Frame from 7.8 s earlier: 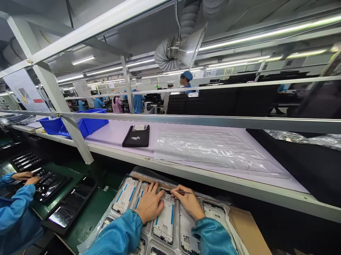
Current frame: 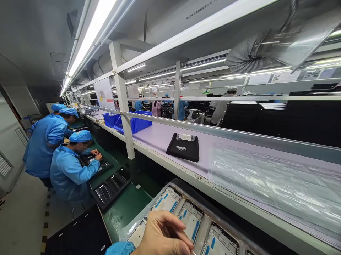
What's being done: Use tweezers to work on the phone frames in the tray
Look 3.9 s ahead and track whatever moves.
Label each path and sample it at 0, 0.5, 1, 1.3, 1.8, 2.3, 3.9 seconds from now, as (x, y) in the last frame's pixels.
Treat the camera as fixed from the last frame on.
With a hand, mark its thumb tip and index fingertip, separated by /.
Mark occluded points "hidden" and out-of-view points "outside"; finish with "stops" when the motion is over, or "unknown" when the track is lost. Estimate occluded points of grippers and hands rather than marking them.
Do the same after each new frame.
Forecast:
left hand: outside/(181, 230) outside/(182, 234) outside outside outside outside outside

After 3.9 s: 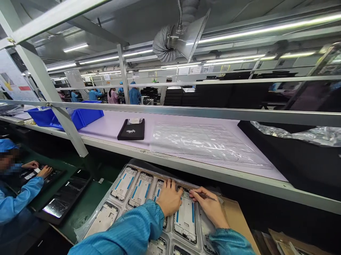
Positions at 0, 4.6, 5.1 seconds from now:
phone frame with blue strips: (102, 220) (102, 220) (101, 230)
left hand: (182, 200)/(181, 188) (85, 232)/(86, 199) (112, 235)/(113, 207)

